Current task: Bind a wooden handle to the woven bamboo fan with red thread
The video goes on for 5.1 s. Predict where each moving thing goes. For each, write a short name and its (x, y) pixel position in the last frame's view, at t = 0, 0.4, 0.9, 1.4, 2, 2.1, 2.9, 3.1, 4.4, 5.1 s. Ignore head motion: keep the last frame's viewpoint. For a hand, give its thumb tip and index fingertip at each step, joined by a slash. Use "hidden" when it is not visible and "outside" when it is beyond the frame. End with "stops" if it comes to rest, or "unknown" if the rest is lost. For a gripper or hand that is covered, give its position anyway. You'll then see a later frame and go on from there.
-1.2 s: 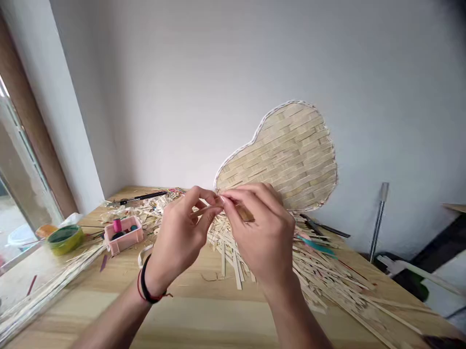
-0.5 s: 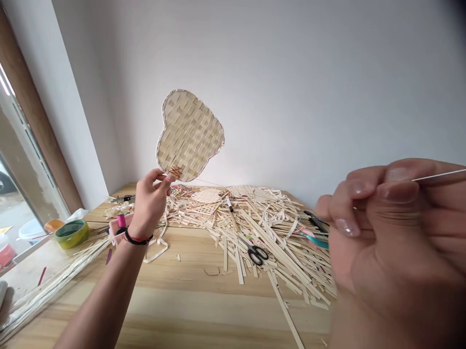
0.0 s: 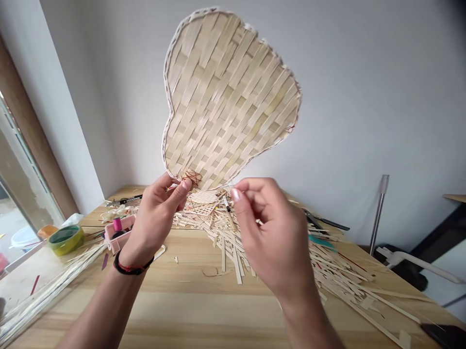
woven bamboo fan with wooden handle: (224, 102) (260, 92) (279, 96) (286, 115) (321, 131) (317, 128) (275, 129) (285, 139) (246, 136) (191, 118)
sewing needle with red thread: (229, 188) (219, 194) (221, 193) (220, 197) (217, 194) (217, 193) (213, 190) (212, 192) (215, 202) (208, 224)
left hand: (194, 180)/(194, 187) (209, 187)/(203, 198) (214, 190)/(209, 202) (215, 198)/(212, 205) (204, 192)/(205, 184) (200, 191)/(205, 179) (207, 195)/(199, 205) (208, 197)/(201, 209) (191, 186)/(195, 196) (173, 176)/(167, 188)
right hand: (234, 194)/(232, 198) (225, 199)/(224, 206) (229, 202)/(228, 213) (227, 199)/(225, 211) (230, 192)/(226, 187) (230, 195)/(223, 190) (217, 195)/(218, 194) (221, 195)/(218, 198) (220, 202)/(221, 216) (210, 226)/(220, 244)

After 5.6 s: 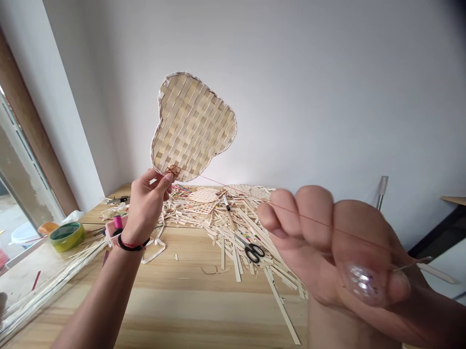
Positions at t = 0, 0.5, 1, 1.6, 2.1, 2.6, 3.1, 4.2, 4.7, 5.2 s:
woven bamboo fan with wooden handle: (191, 126) (212, 125) (262, 109) (262, 98) (261, 101) (270, 99) (335, 152) (259, 147) (289, 140) (272, 147)
sewing needle with red thread: hidden (240, 218) (236, 190) (226, 185) (227, 185) (221, 190) hidden (249, 188) (225, 189) (218, 194)
left hand: (174, 175)/(169, 186) (188, 181)/(183, 190) (208, 190)/(206, 200) (209, 189)/(203, 203) (209, 190)/(205, 200) (214, 193)/(209, 196) (221, 205)/(221, 203) (201, 190)/(207, 186) (216, 201)/(213, 197) (218, 196)/(210, 205)

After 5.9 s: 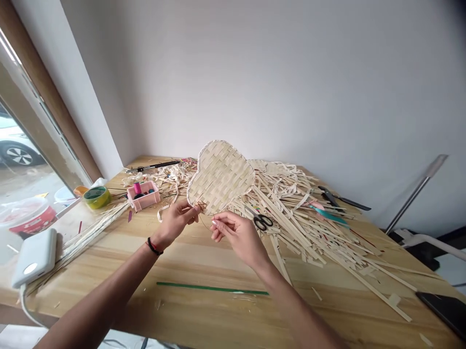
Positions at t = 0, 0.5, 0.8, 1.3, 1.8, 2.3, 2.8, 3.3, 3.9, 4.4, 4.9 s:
woven bamboo fan with wooden handle: (221, 175) (192, 170) (215, 179) (228, 182) (225, 182) (230, 177) (254, 180) (257, 192) (275, 224) (261, 214) (233, 184)
sewing needle with red thread: (212, 219) (215, 230) (214, 229) (215, 233) (215, 233) (216, 230) (216, 230) (215, 234) hidden hidden (216, 229)
left hand: (203, 208)/(198, 214) (189, 201)/(184, 208) (205, 215)/(201, 221) (211, 226)/(207, 234) (213, 227)/(208, 230) (215, 229)/(209, 236) (208, 234)/(208, 244) (207, 237)/(217, 236) (208, 240)/(218, 233) (215, 230)/(209, 234) (207, 224)/(202, 224)
right hand: (211, 220)/(212, 224) (219, 233)/(217, 242) (218, 231)/(215, 238) (219, 236)/(217, 242) (219, 236)/(218, 242) (218, 238)/(220, 245) (216, 238)/(219, 247) (219, 239)/(219, 246) (219, 230)/(210, 227) unknown

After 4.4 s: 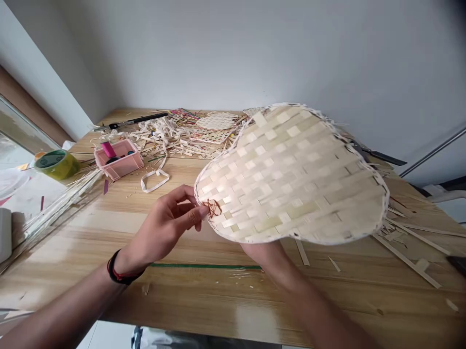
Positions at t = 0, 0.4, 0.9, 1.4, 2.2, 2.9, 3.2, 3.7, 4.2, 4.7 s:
woven bamboo fan with wooden handle: (290, 177) (241, 130) (296, 173) (296, 164) (308, 153) (298, 112) (185, 93) (211, 128) (223, 139) (225, 130)
sewing needle with red thread: hidden (213, 202) hidden hidden hidden hidden (237, 190) (231, 209) (217, 201) (212, 206)
left hand: (212, 206)/(203, 211) (200, 197)/(192, 197) (202, 210)/(207, 209) (193, 205)/(201, 204) (190, 205)/(200, 208) (182, 197)/(183, 194) (175, 179)/(170, 190) (195, 190)/(192, 194) (202, 199)/(200, 203) (203, 199)/(194, 216)

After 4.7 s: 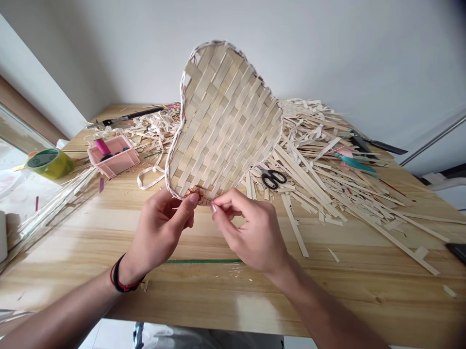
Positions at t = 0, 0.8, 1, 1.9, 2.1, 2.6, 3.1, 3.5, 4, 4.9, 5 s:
woven bamboo fan with wooden handle: (221, 121) (276, 131) (270, 136) (271, 148) (265, 124) (311, 140) (231, 119) (240, 131) (247, 149) (236, 154) (235, 154)
sewing needle with red thread: (209, 201) (208, 205) (207, 205) (205, 202) (204, 201) (196, 219) (188, 237) (209, 198) (212, 205) stops
left hand: (200, 195)/(191, 212) (194, 206)/(210, 208) (194, 207)/(210, 205) (196, 211)/(208, 215) (194, 204)/(200, 217) (203, 216)/(219, 197) (197, 200)/(175, 193) (206, 201)/(206, 203) (212, 205)/(207, 216) (216, 207)/(209, 218) (215, 208)/(208, 218)
right hand: (216, 208)/(217, 218) (210, 211)/(214, 222) (210, 211)/(213, 222) (208, 210)/(211, 219) (207, 209)/(213, 218) (211, 203)/(209, 208) (196, 233)/(196, 244) (217, 200)/(212, 199) (219, 203)/(209, 208) (217, 202)/(214, 211) (218, 202)/(214, 210)

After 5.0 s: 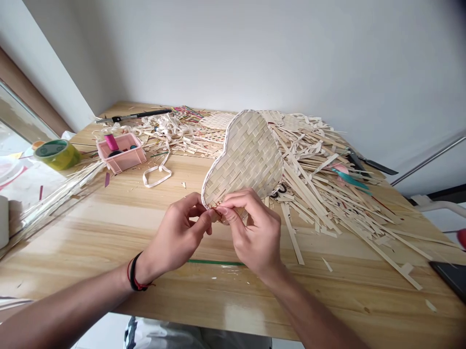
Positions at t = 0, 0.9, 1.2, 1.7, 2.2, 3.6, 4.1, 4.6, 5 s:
woven bamboo fan with wooden handle: (245, 160) (196, 126) (180, 115) (187, 116) (225, 122) (348, 219) (336, 209) (327, 180) (224, 133)
sewing needle with red thread: (216, 207) (231, 203) (222, 205) (230, 197) (222, 194) hidden hidden hidden (214, 198)
left hand: (222, 210)/(214, 219) (181, 172)/(176, 178) (170, 162)/(165, 168) (174, 165)/(174, 171) (200, 187)/(198, 194) (204, 214)/(229, 203) (211, 222)/(231, 212) (223, 213)/(211, 212) (206, 193)/(200, 193)

